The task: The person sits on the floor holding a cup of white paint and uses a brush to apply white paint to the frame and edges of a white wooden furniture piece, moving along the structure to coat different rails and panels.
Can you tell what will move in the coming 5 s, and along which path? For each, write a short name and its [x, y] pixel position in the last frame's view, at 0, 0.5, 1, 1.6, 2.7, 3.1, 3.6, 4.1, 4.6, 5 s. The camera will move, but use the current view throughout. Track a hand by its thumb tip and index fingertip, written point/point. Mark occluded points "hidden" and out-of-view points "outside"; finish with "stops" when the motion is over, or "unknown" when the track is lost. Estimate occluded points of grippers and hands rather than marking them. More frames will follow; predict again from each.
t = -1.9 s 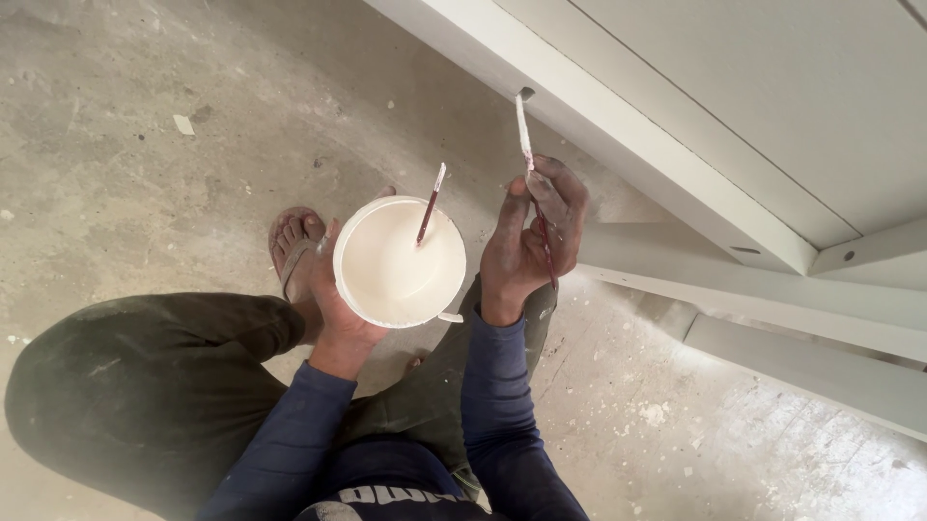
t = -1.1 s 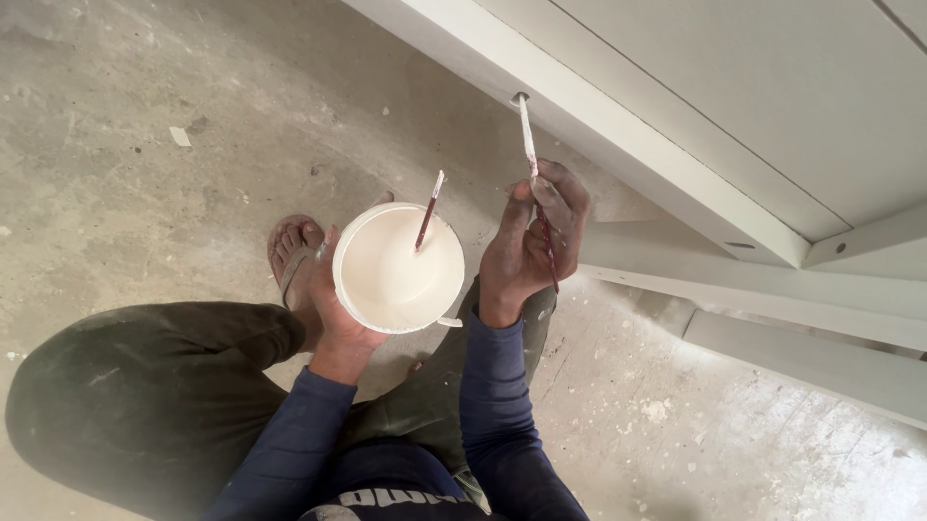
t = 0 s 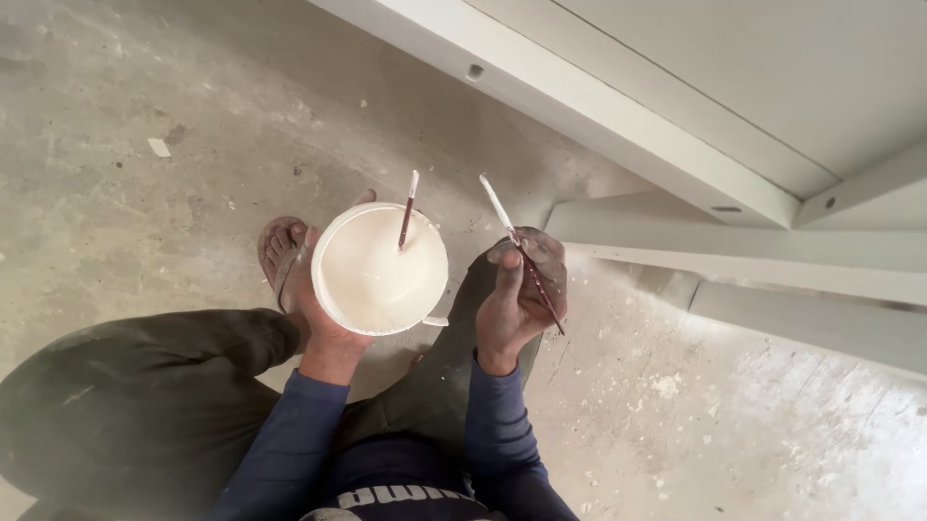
white plastic paint cup: [380, 269] [367, 274] [368, 273] [368, 271] [397, 282] [421, 295] [453, 297] [453, 294] [441, 296] [431, 296]
thin maroon paintbrush with white tip: [523, 253] [513, 206] [503, 180] [508, 185] [532, 347] [526, 367] [522, 351] [571, 353] [604, 337] [713, 340]
left hand: [311, 232]/[371, 201] [298, 243]/[342, 209] [297, 241]/[353, 207] [296, 239]/[349, 206] [329, 241]/[387, 209] [365, 246]/[422, 222] [396, 247]/[450, 221] [391, 248]/[453, 220] [393, 245]/[449, 225] [393, 249]/[446, 229]
right hand: [510, 258]/[531, 245] [495, 202]/[515, 200] [486, 171]/[505, 167] [488, 178]/[509, 175] [519, 349]/[524, 326] [498, 346]/[507, 340] [499, 337]/[509, 316] [549, 342]/[563, 327] [617, 341]/[609, 338] [712, 348]/[716, 340]

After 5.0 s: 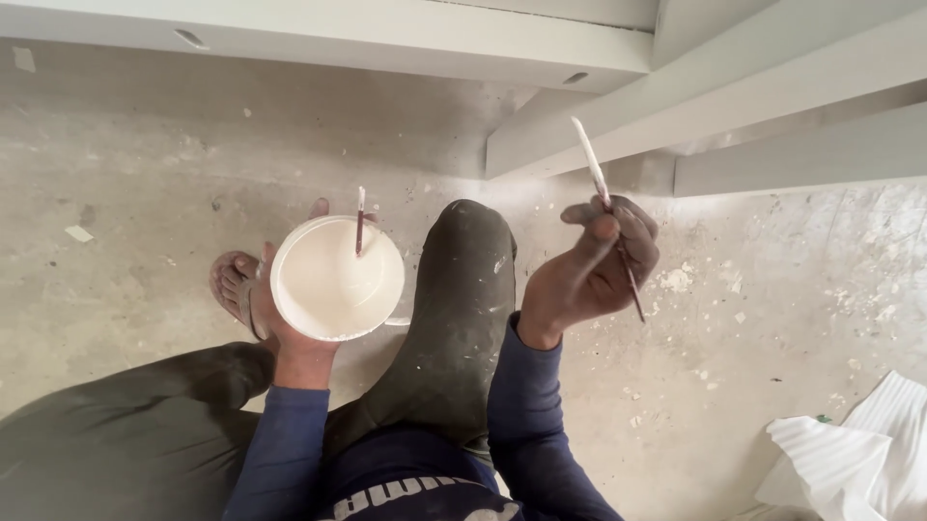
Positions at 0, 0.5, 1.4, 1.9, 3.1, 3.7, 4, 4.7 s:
thin maroon paintbrush with white tip: [610, 219] [593, 191] [592, 180] [607, 180] [556, 185] [554, 183] [543, 182] [545, 183]
left hand: [268, 246]/[330, 204] [263, 250]/[326, 205] [260, 251]/[322, 206] [260, 251]/[323, 206] [259, 252]/[321, 210] [255, 255]/[318, 212] [250, 256]/[315, 212] [245, 255]/[308, 212]
right hand: [610, 227]/[615, 217] [581, 184]/[604, 175] [576, 157]/[592, 149] [601, 169]/[605, 162] [554, 160]/[564, 142] [554, 158]/[561, 137] [544, 157]/[549, 132] [542, 164]/[536, 136]

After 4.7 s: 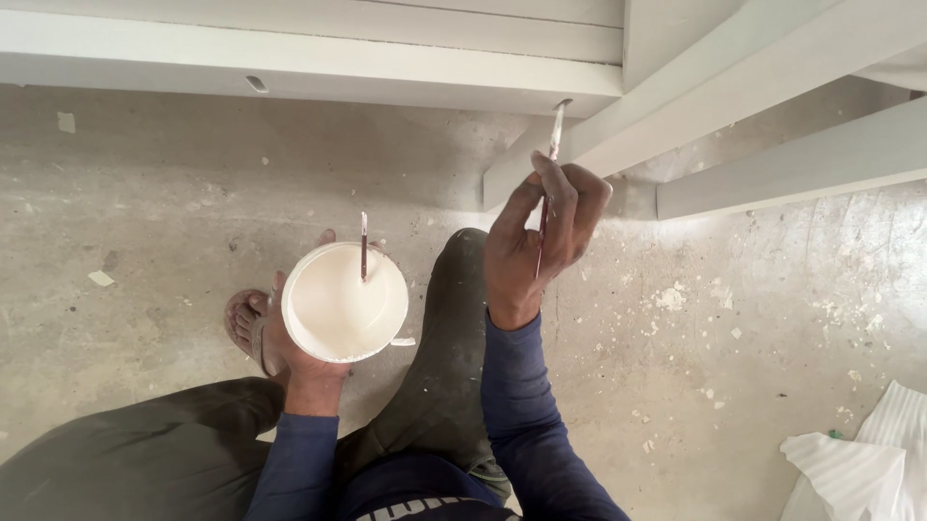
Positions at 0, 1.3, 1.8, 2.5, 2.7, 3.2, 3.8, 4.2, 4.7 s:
white plastic paint cup: [345, 302] [351, 301] [351, 302] [353, 301] [354, 298] [353, 302] [380, 291] [395, 287] [394, 283]
thin maroon paintbrush with white tip: [547, 191] [568, 201] [575, 193] [578, 190] [579, 191] [579, 191] [532, 305] [469, 296] [468, 296]
left hand: [277, 278]/[331, 240] [291, 272]/[344, 234] [294, 273]/[349, 236] [295, 272]/[349, 234] [299, 270]/[352, 232] [297, 272]/[351, 235] [312, 263]/[365, 229] [326, 256]/[375, 224] [330, 253]/[372, 226]
right hand: [543, 176]/[539, 152] [561, 187]/[572, 175] [564, 176]/[576, 161] [573, 181]/[578, 166] [571, 178]/[577, 162] [569, 182]/[574, 165] [527, 308]/[513, 295] [443, 292]/[449, 291] [441, 294]/[447, 290]

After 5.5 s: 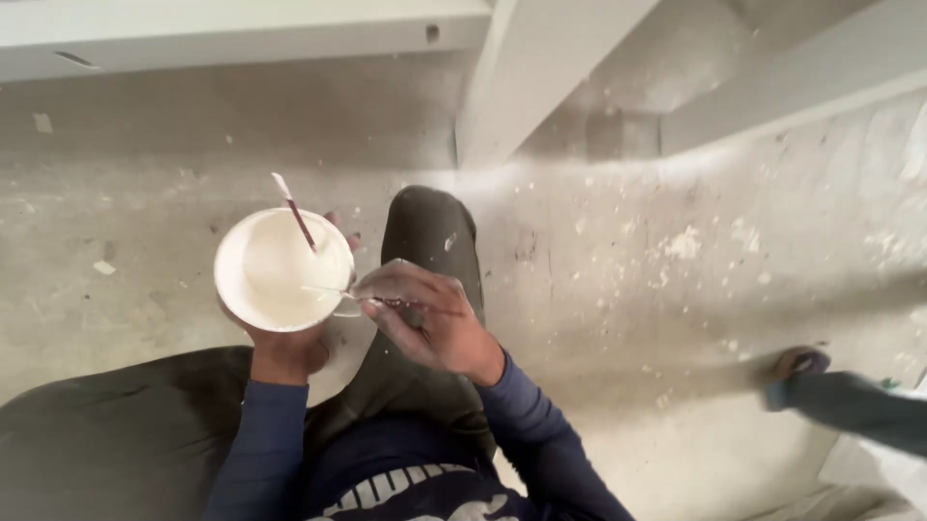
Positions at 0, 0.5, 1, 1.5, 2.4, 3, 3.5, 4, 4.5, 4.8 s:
white plastic paint cup: [284, 269] [298, 278] [304, 272] [295, 275] [299, 272] stops
thin maroon paintbrush with white tip: [382, 301] [388, 288] [481, 191] [487, 59] [433, 59] [407, 52] [416, 47] [418, 52] [442, 63] [472, 58]
left hand: [236, 256]/[294, 218] [260, 258]/[310, 220] [256, 251]/[312, 220] [244, 254]/[300, 220] stops
right hand: [369, 307]/[361, 294] [383, 294]/[374, 284] [477, 202]/[491, 187] [466, 53]/[502, 46] outside/[448, 23] outside/[426, 24] outside/[434, 26] outside/[434, 24] outside/[453, 41] outside/[485, 23]

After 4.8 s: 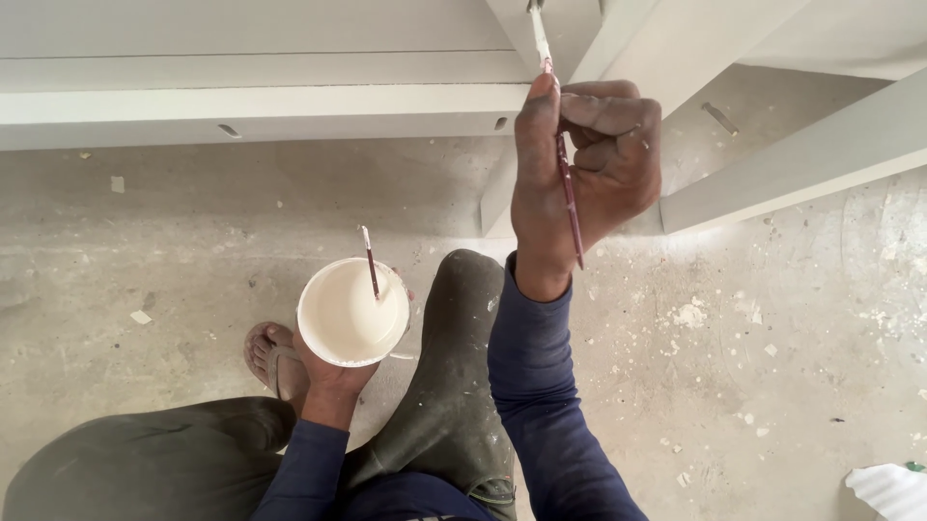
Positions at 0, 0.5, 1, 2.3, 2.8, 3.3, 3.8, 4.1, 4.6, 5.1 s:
thin maroon paintbrush with white tip: [559, 136] [562, 135] [568, 140] [538, 128] [532, 123] [533, 122] [528, 250] [434, 251] [352, 246] [358, 260]
left hand: [308, 295]/[358, 267] [305, 294]/[359, 266] [302, 295]/[365, 268] [302, 294]/[357, 266] [310, 292]/[356, 265] [313, 291]/[351, 266] [302, 292]/[343, 268] [294, 291]/[353, 256] [285, 285]/[336, 252] [269, 283]/[325, 250]
right hand: [550, 82]/[571, 114] [555, 75]/[571, 114] [551, 94]/[571, 113] [527, 62]/[548, 98] [524, 57]/[545, 94] [525, 66]/[546, 101] [520, 215]/[538, 228] [432, 253]/[439, 257] [372, 242]/[377, 240] [401, 243]/[408, 241]

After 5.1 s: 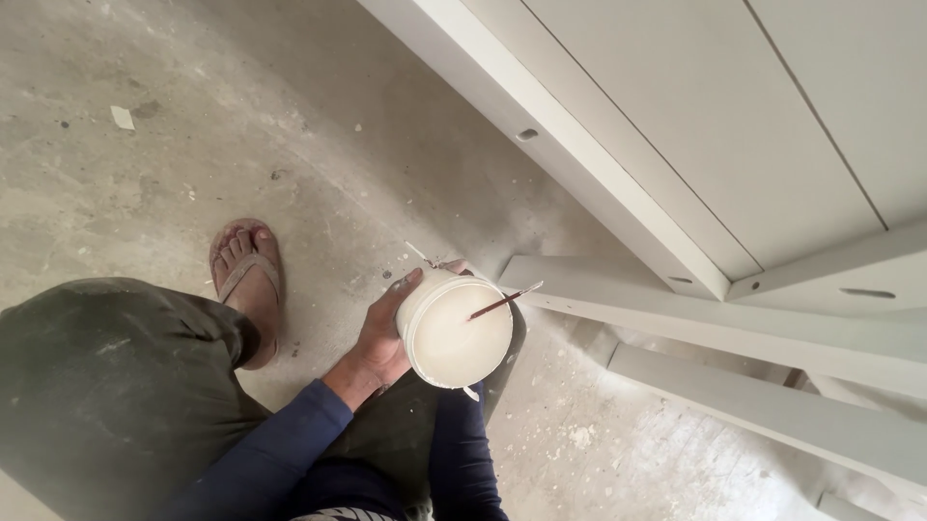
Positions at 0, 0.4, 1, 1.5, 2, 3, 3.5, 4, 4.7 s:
white plastic paint cup: [455, 329] [451, 325] [418, 318] [414, 314] [412, 314] [415, 312] [402, 320] [382, 338] [266, 365]
thin maroon paintbrush with white tip: [432, 263] [422, 263] [513, 273] [505, 236] [501, 231] [507, 235] [524, 329] [413, 274] [451, 251]
left hand: [415, 270]/[464, 267] [410, 269]/[454, 266] [360, 264]/[421, 247] [354, 262]/[416, 246] [353, 263]/[417, 248] [357, 259]/[418, 246] [356, 263]/[424, 249] [340, 276]/[403, 265] [109, 260]/[302, 220]
right hand: [481, 279]/[487, 281] [490, 264]/[499, 269] [512, 251]/[522, 274] [504, 205]/[513, 234] [501, 199]/[506, 230] [511, 205]/[512, 234] [521, 310]/[534, 325] [407, 273]/[417, 272] [431, 229]/[419, 251]

